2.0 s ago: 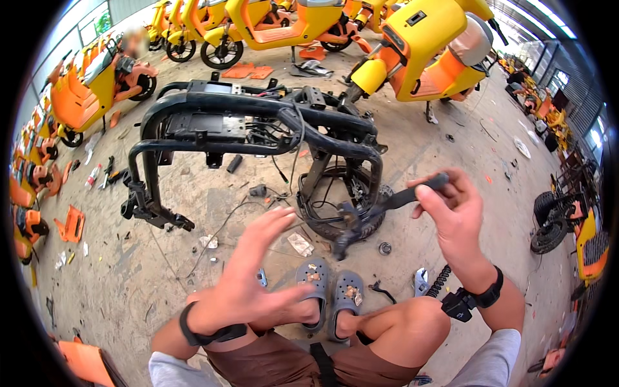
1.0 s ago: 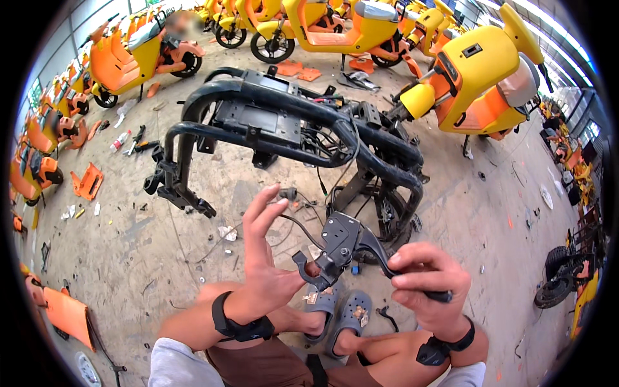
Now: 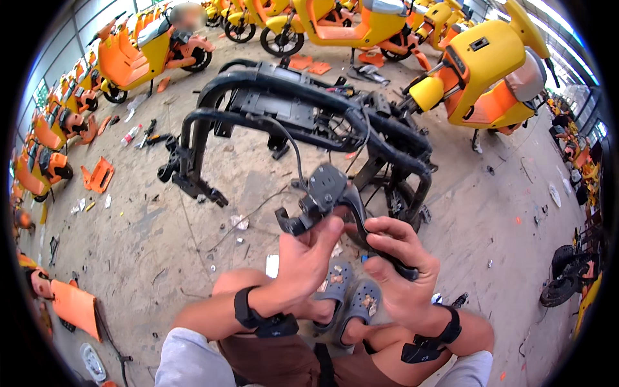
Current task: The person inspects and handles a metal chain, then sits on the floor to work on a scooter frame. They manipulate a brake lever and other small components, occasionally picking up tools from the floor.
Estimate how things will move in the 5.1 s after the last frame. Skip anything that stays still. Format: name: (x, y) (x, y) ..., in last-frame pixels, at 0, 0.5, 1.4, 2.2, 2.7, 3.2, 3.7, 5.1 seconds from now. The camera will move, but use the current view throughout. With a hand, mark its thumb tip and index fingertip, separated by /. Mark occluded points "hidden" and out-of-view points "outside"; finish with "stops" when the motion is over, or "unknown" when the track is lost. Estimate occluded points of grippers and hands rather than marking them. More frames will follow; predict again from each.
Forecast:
black brake lever assembly with cable: (334, 196) (301, 208) (313, 210) (316, 214) (330, 208) (346, 225) (340, 224) (371, 239)
left hand: (337, 219)/(341, 197) (316, 220)/(316, 192) (314, 238)/(315, 216) (310, 243)/(314, 224) (325, 231)/(326, 223) (339, 250)/(333, 241) (341, 244)/(332, 242) (376, 254)/(359, 257)
right hand: (360, 270)/(367, 235) (350, 347)/(364, 267) (397, 342)/(422, 277) (438, 374)/(469, 340) unknown

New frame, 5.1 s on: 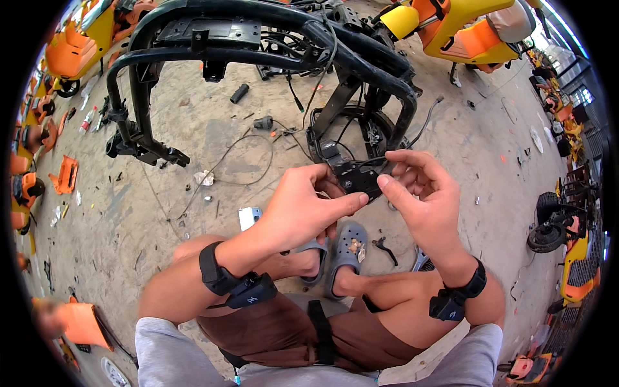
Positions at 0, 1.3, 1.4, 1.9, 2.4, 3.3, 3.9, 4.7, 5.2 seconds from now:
black brake lever assembly with cable: (355, 179) (331, 189) (333, 185) (344, 179) (340, 182) (342, 185) (340, 175) (367, 164) (339, 181)
left hand: (364, 198)/(342, 202) (340, 206)/(347, 164) (345, 206)/(349, 165) (349, 199)/(349, 171) (345, 206)/(346, 183) (345, 210)/(342, 182) (343, 204)/(340, 185) (365, 203)/(353, 166) (340, 205)/(344, 183)
right hand: (384, 182)/(388, 158) (360, 176)/(339, 172) (361, 176)/(340, 173) (367, 192)/(363, 175) (361, 196)/(361, 186) (360, 194)/(356, 190) (362, 186)/(357, 181) (393, 172)/(386, 156) (364, 190)/(355, 181)

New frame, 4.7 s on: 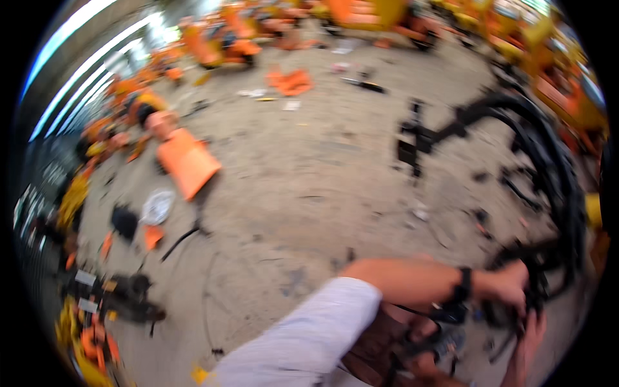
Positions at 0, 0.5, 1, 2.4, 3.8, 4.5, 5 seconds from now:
left hand: (518, 315)/(526, 291) (516, 305)/(521, 296) stops
right hand: (534, 310)/(536, 299) (529, 306)/(527, 299) (523, 301)/(524, 296) (523, 300)/(522, 300) (525, 299)/(520, 306) (525, 301)/(526, 297) (525, 302)/(528, 296)

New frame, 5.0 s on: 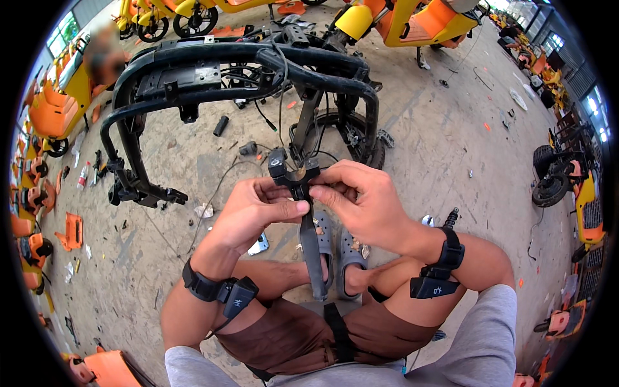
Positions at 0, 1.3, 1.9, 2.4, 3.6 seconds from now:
black brake lever assembly with cable: (299, 185) (297, 188) (284, 189) (286, 186) (306, 190)
left hand: (305, 207)/(306, 185) (303, 211)/(302, 189) (291, 210)/(292, 189) (296, 207)/(298, 189) (295, 191)/(298, 174)

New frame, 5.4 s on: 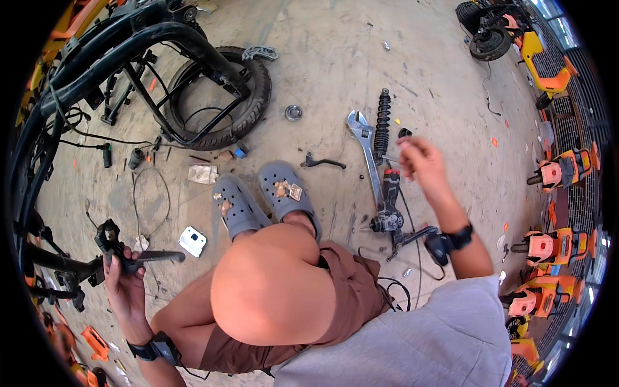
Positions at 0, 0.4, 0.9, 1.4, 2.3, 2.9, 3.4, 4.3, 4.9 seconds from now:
black brake lever assembly with cable: (118, 248) (117, 265) (131, 254) (146, 221) (208, 102) hidden hidden hidden hidden
left hand: (113, 256)/(114, 242) (115, 278)/(117, 266) (120, 258)/(116, 246) (147, 230)/(141, 210) (198, 109)/(192, 99) unknown
right hand: (406, 147)/(399, 146) (406, 192)/(406, 189) (395, 201)/(403, 194) (387, 202)/(402, 192) (388, 210)/(398, 198) (501, 307)/(489, 308) (521, 193)/(508, 205) unknown

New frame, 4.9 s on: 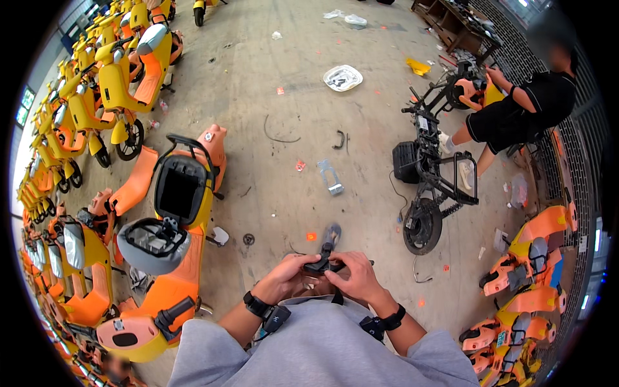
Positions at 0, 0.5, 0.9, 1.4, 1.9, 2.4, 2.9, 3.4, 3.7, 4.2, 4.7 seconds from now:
black brake lever assembly with cable: (321, 263) (329, 173) (306, 107) (249, 87) (255, 88) (312, 80) (310, 86) (310, 74) (298, 21) outside outside
thin metal driver bit: hidden hidden hidden hidden hidden (330, 78) (331, 84) (329, 31) outside outside outside
left hand: (318, 256)/(323, 262) (321, 168)/(329, 175) (299, 105)/(305, 110) (243, 82)/(246, 86) (248, 85)/(252, 88) (306, 79)/(310, 82) (308, 80)/(307, 94) (308, 72)/(309, 76) (297, 19)/(295, 23) outside outside
right hand: (326, 275)/(334, 258) (335, 179)/(335, 166) (306, 109)/(310, 101) (357, 92)/(358, 96) (363, 80)/(363, 85) (346, 82)/(348, 84) (335, 90)/(337, 90) (333, 39)/(331, 40) outside outside outside

